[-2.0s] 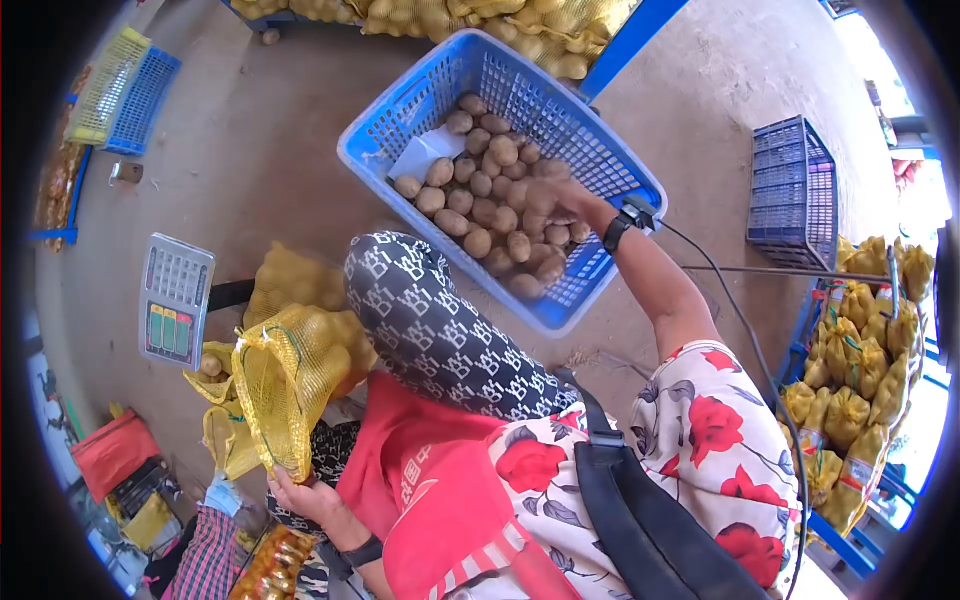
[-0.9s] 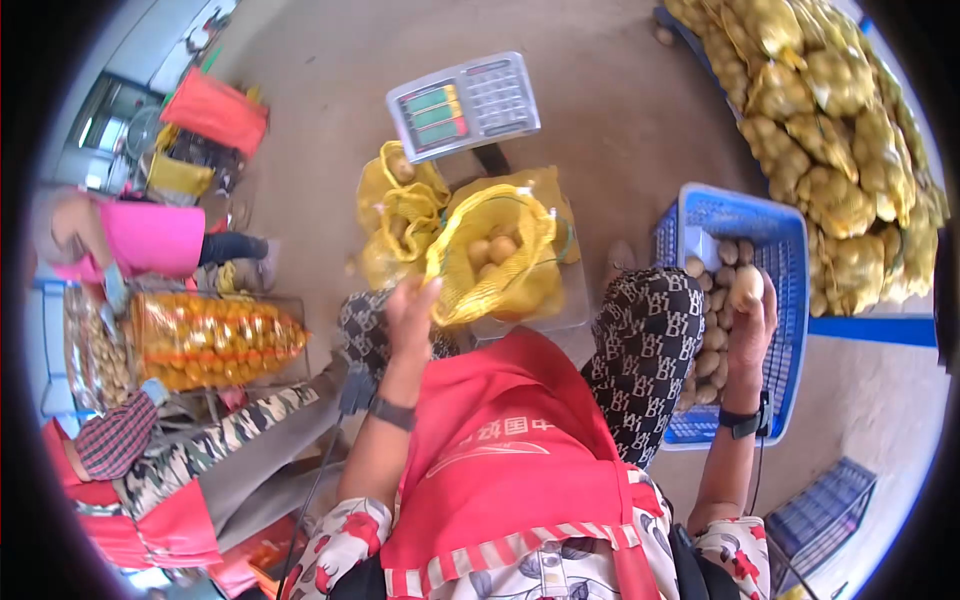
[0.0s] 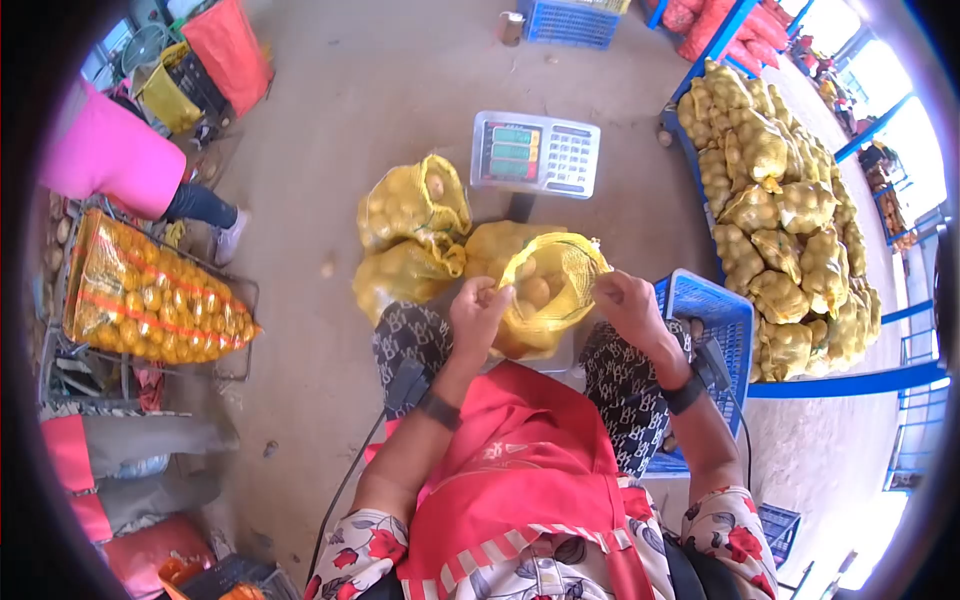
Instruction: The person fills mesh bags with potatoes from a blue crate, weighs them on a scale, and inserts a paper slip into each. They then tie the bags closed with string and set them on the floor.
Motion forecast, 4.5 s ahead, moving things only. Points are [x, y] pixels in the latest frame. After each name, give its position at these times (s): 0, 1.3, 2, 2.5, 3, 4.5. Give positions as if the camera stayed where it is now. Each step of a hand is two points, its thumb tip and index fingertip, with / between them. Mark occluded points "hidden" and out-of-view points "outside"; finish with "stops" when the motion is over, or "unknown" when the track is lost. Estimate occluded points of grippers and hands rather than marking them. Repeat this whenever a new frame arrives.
white paper slip: [659, 316] [659, 316] [659, 316] [659, 316] [659, 316] [678, 321]
left hand: [509, 290]/[496, 284] [488, 274]/[481, 265] [486, 252]/[490, 257] [490, 261]/[490, 263] stops
right hand: [599, 293]/[601, 285] [711, 263]/[708, 261] [662, 316]/[670, 319] [667, 318]/[668, 324] [672, 321]/[674, 322] [689, 335]/[682, 339]

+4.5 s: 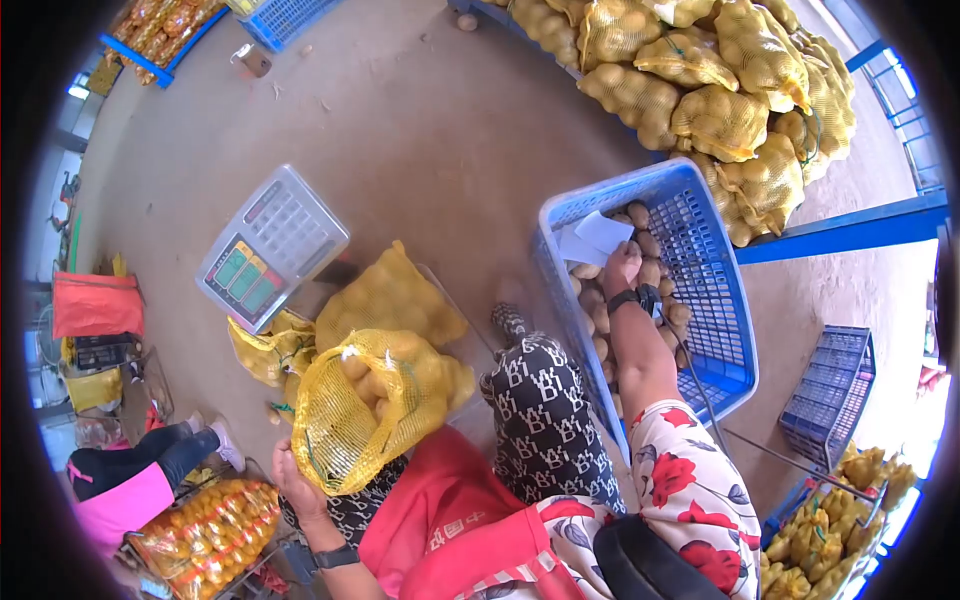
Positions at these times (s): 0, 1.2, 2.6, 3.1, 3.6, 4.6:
yellow mesh bag of potatoes: [378, 402] [336, 483] [360, 472] [394, 463] [404, 429] [416, 437]
white paper slip: [603, 232] [326, 460] hidden hidden hidden hidden
left hand: [285, 452]/[292, 437] [304, 448]/[313, 451] [363, 463]/[411, 453] [395, 425]/[398, 421] [393, 458]/[383, 447] [395, 457]/[390, 451]
right hand: [626, 243]/[622, 251] [255, 453]/[262, 434] [354, 502]/[365, 491] [456, 488]/[456, 508] [423, 405]/[420, 420] [468, 408]/[461, 418]

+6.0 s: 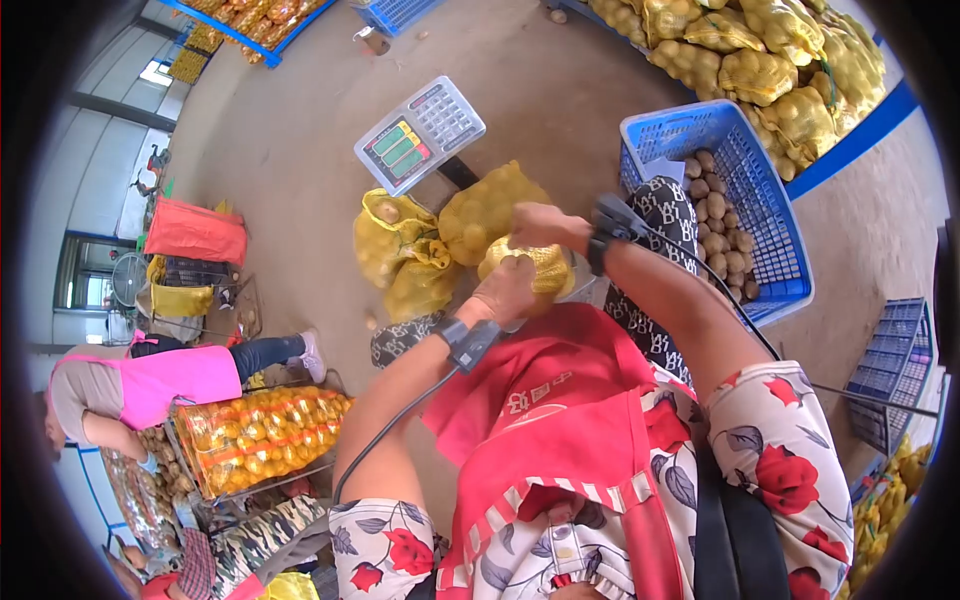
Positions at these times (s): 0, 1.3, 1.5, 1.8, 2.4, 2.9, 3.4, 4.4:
yellow mesh bag of potatoes: [528, 271] [513, 273] [507, 281] [500, 287] [503, 280] [498, 297] [561, 225] hidden
left hand: [525, 294]/[524, 287] [502, 296]/[506, 292] [515, 292]/[510, 291] [514, 303]/[503, 294] [507, 307]/[499, 300] [524, 310]/[515, 303] [557, 142]/[557, 165] [357, 318]/[355, 319]
right hand: [515, 245]/[519, 240] [519, 302]/[521, 300] [517, 299]/[528, 295] [515, 293]/[514, 300] [507, 278]/[497, 270] [465, 339]/[463, 333] [588, 127]/[592, 126] [536, 236]/[535, 231]

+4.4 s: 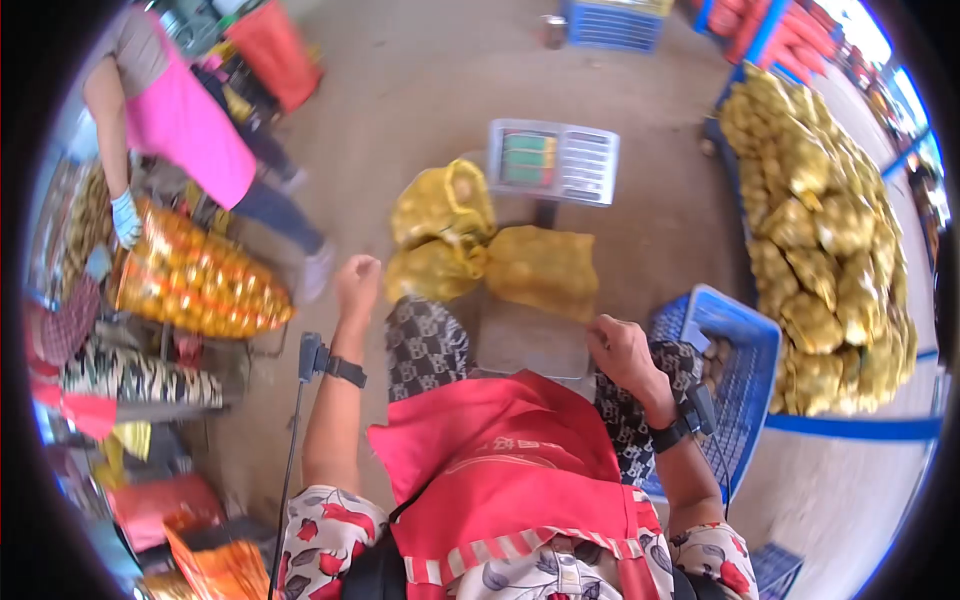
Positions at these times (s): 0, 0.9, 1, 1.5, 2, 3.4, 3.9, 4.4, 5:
yellow mesh bag of potatoes: [430, 273] [416, 263] [414, 262] [419, 281] [429, 268] [566, 316] [575, 310] stops
left hand: [377, 266]/[373, 264] [448, 263]/[450, 242] [449, 280]/[454, 260] [391, 257]/[398, 263] [354, 213]/[366, 227] [521, 301]/[530, 311] [547, 311]/[550, 310] [540, 291]/[547, 295] [561, 271]/[523, 251]
right hand: [591, 337]/[592, 332] [457, 279]/[469, 283] [433, 282]/[444, 284] [451, 295]/[460, 295] [491, 266]/[503, 274] [613, 267]/[608, 273] [614, 244]/[609, 256] [601, 292]/[596, 269] [569, 319]/[553, 311]

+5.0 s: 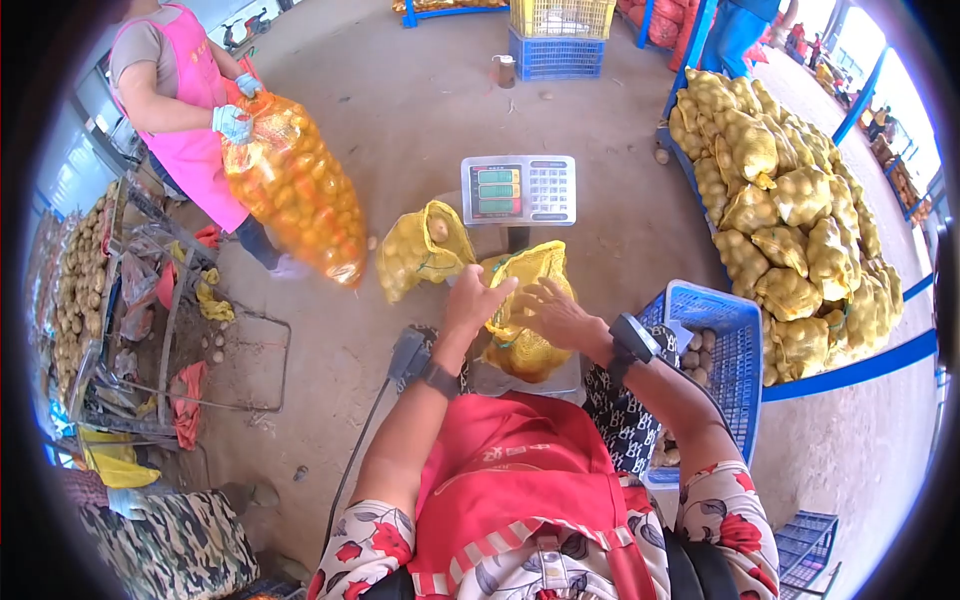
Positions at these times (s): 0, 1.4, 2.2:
white paper slip: [678, 334] [678, 334] [519, 295]
left hand: [513, 282]/[479, 272] [502, 284]/[495, 276] [490, 286]/[491, 286]
right hand: [529, 326]/[514, 322] [681, 343]/[686, 350] [540, 303]/[542, 302]

